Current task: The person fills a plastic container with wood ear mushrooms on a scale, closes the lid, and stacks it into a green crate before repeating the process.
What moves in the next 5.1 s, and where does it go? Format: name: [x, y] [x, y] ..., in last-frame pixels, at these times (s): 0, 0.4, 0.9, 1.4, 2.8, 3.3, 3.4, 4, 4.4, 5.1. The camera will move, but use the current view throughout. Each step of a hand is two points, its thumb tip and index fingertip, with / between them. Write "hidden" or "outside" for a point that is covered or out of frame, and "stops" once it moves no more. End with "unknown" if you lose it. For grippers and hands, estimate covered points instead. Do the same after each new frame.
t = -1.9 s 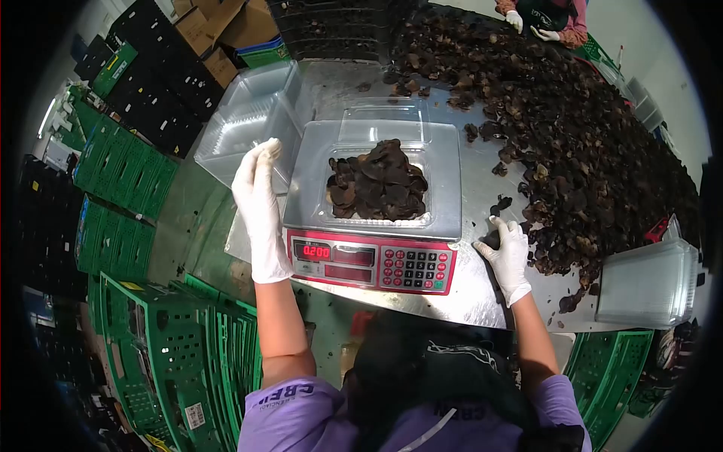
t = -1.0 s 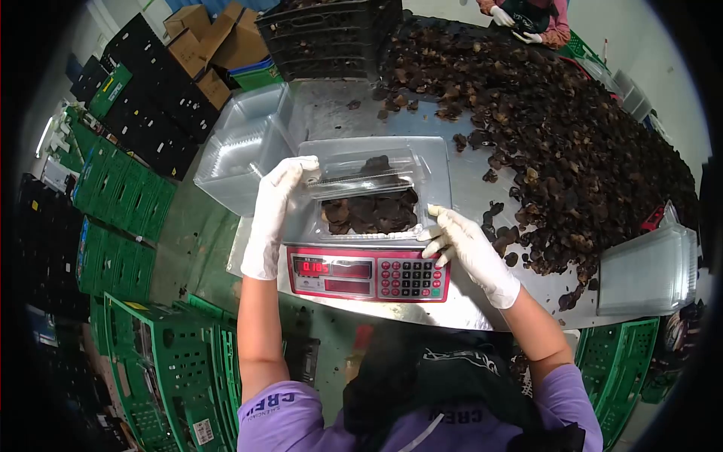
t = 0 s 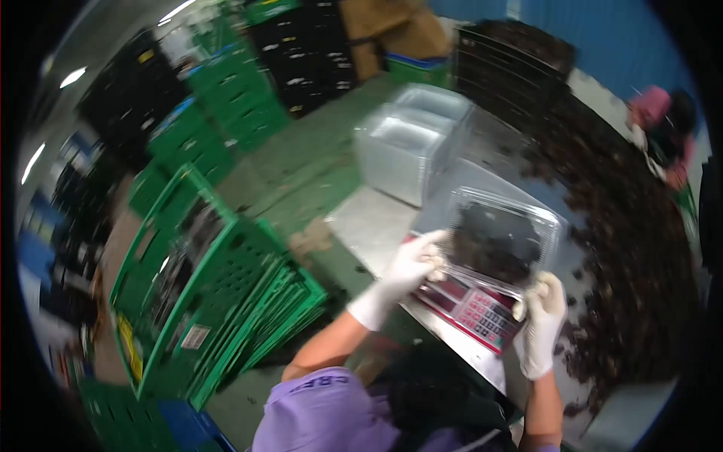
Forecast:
clear plastic clamshell container: [498, 242] [197, 207] [162, 312] hidden hidden hidden hidden hidden hidden hidden
clear plastic clamshell container: hidden hidden hidden [416, 131] [489, 231] stops
handful of wood ear mushrooms: hidden hidden hidden hidden [565, 329] [561, 326] [563, 328] [565, 333] [500, 231] [481, 238]
left hand: [437, 264]/[445, 232] [173, 265]/[166, 245] [165, 307]/[170, 309] [405, 139]/[409, 137] [541, 344]/[582, 293] [543, 342]/[576, 299] [544, 340]/[578, 293] [557, 339]/[570, 325] [500, 248]/[510, 215] [554, 356]/[572, 322]
right hand: [529, 292]/[535, 275] [432, 295]/[430, 272] [436, 304]/[429, 297] [503, 342]/[503, 333] [567, 360]/[575, 352] [577, 337]/[579, 332] [578, 340]/[580, 336] [565, 338]/[571, 333] [528, 245]/[528, 236] [569, 392]/[581, 383]

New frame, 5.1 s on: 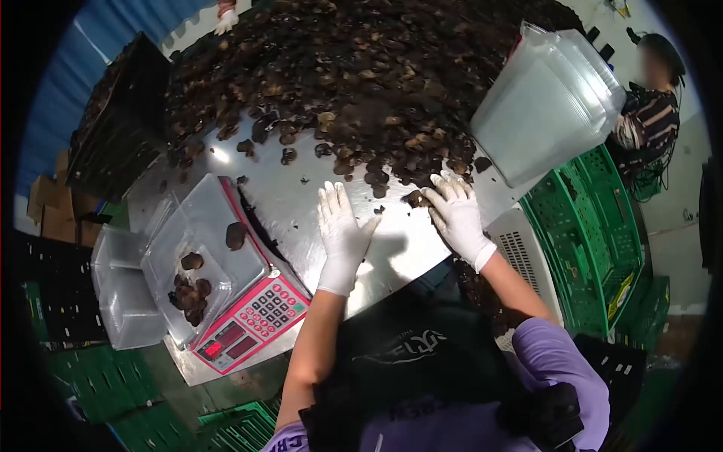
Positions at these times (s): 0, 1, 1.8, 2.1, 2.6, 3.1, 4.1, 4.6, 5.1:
handful of wood ear mushrooms: hidden [340, 186] [317, 169] [348, 131] [279, 198] [195, 290] [195, 290] hidden hidden
handful of wood ear mushrooms: hidden [414, 158] [373, 115] [408, 132] [355, 169] [189, 286] [201, 273] hidden hidden
left hand: [373, 219]/[339, 187] [341, 170]/[342, 162] [307, 145]/[315, 148] [358, 134]/[338, 123] [239, 212]/[236, 201] [174, 310]/[158, 296] [358, 259]/[335, 229] [382, 206]/[381, 188] [381, 200]/[378, 193]
right hand: [432, 210]/[428, 191] [418, 153]/[422, 143] [380, 125]/[383, 109] [399, 135]/[395, 123] [355, 165]/[332, 148] [178, 293]/[156, 252] [408, 233]/[421, 189] [467, 198]/[485, 174] [461, 196]/[467, 182]

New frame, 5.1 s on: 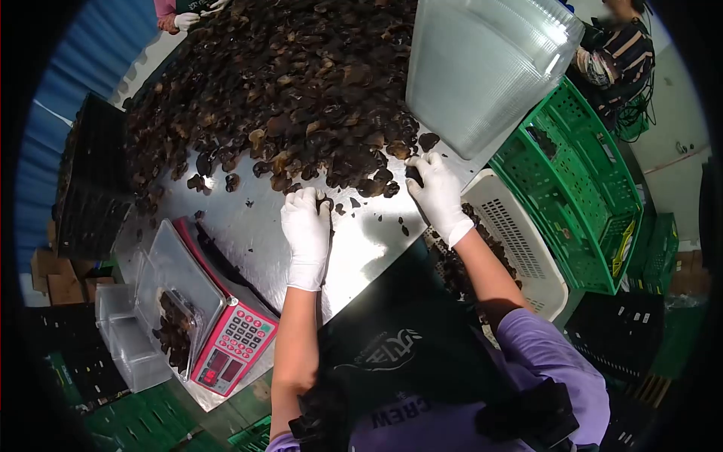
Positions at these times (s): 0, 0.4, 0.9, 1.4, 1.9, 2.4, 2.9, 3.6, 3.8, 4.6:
handful of wood ear mushrooms: [323, 202] [304, 196] [302, 182] [326, 183] [312, 191] [363, 172] [394, 190] [163, 344] [172, 342] hidden
handful of wood ear mushrooms: [415, 174] [403, 154] [414, 151] [396, 153] [405, 143] [450, 169] [431, 195] [147, 317] [155, 335] [168, 318]
left hand: [323, 206]/[316, 201] [289, 185]/[302, 177] [313, 175]/[314, 177] [331, 178]/[326, 181] [301, 184]/[310, 175] [370, 175]/[363, 168] [404, 194]/[406, 178] [144, 339]/[144, 334] [156, 340]/[150, 328] [164, 325]/[156, 324]
right hand: [408, 183]/[411, 166] [417, 148]/[401, 135] [398, 149]/[395, 145] [377, 161]/[379, 155] [384, 136]/[381, 134] [450, 153]/[447, 157] [414, 182]/[410, 188] [135, 335]/[136, 322] [135, 340]/[139, 322] [160, 287]/[158, 289]

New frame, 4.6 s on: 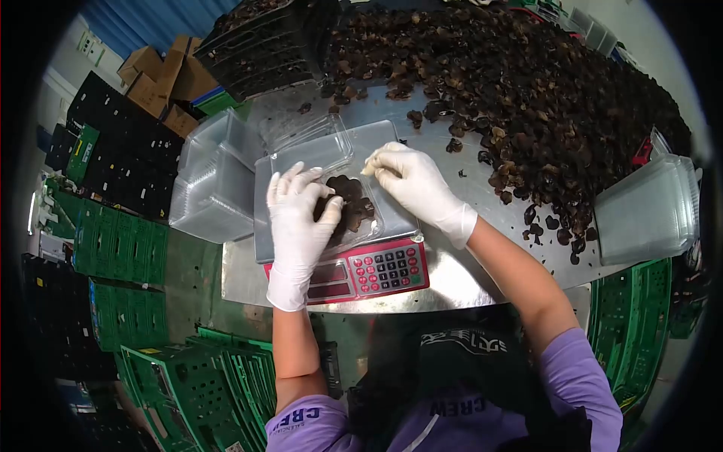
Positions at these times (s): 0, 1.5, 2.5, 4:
clear plastic clamshell container: [337, 207] [322, 215] stops
left hand: [333, 204]/[325, 195] [282, 234]/[280, 221] [544, 268]/[535, 225] [553, 235]/[559, 222]
right hand: [379, 171]/[368, 170] [447, 245]/[451, 246] [584, 281]/[587, 274] [590, 295]/[600, 283]

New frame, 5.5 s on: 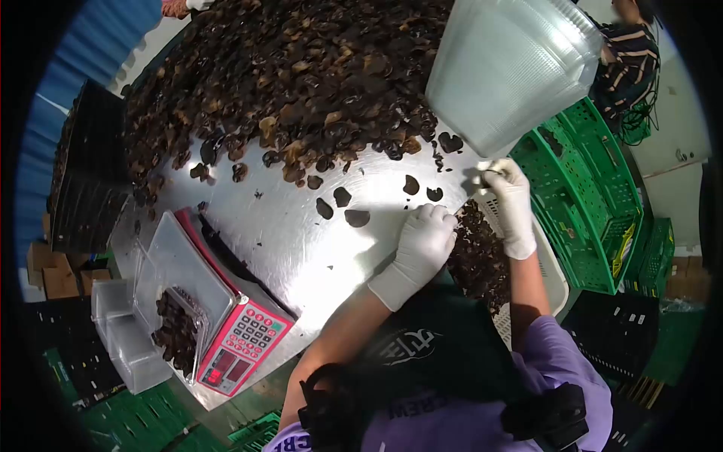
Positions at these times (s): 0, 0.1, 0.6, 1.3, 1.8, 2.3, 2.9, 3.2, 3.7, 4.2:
handful of wood ear mushrooms: [345, 208] [345, 208] [336, 228] [314, 208] [357, 200] [322, 195] [297, 162] [284, 177] [303, 135] [309, 132]
handful of wood ear mushrooms: hidden hidden hidden hidden hidden hidden [398, 140] [349, 129] [368, 136] [372, 164]
left hand: [450, 233]/[447, 225] [429, 231]/[429, 218] [338, 233]/[335, 219] [317, 212]/[316, 196] [353, 198]/[348, 195] [315, 178]/[320, 170] [291, 138]/[288, 133] [267, 168]/[272, 153] [310, 133]/[300, 128] [314, 131]/[304, 127]
right hand: [486, 171]/[490, 172] [504, 181]/[499, 164] [403, 190]/[406, 173] [435, 214]/[424, 205] [460, 193]/[454, 176] [355, 156]/[360, 155] [403, 124]/[385, 115] [349, 133]/[347, 119] [372, 122]/[368, 132] [378, 144]/[375, 158]

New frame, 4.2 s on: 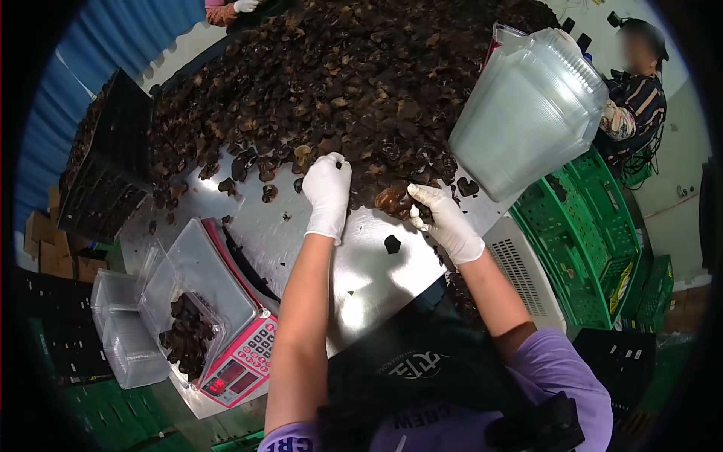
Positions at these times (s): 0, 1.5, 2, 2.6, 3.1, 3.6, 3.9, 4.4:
handful of wood ear mushrooms: [340, 165] [185, 333] [185, 333] hidden hidden hidden hidden hidden
handful of wood ear mushrooms: [400, 201] [190, 321] [190, 321] hidden hidden hidden hidden hidden
handful of wood ear mushrooms: hidden hidden hidden [354, 222] [369, 207] [350, 193] [362, 160] [342, 205]
handful of wood ear mushrooms: hidden hidden hidden hidden [411, 197] [405, 137] [418, 157] [427, 149]
left hand: [348, 165]/[339, 160] [201, 357]/[144, 341] [204, 371]/[185, 359] [359, 224]/[355, 218] [371, 212]/[364, 202] [342, 177]/[349, 173] [367, 162]/[359, 155] [327, 196]/[337, 190]
right hand: [409, 184]/[405, 196] [199, 343]/[169, 303] [400, 266]/[408, 229] [436, 247]/[432, 242] [407, 204]/[407, 190] [400, 141]/[404, 129] [418, 151]/[414, 147] [424, 124]/[413, 121]

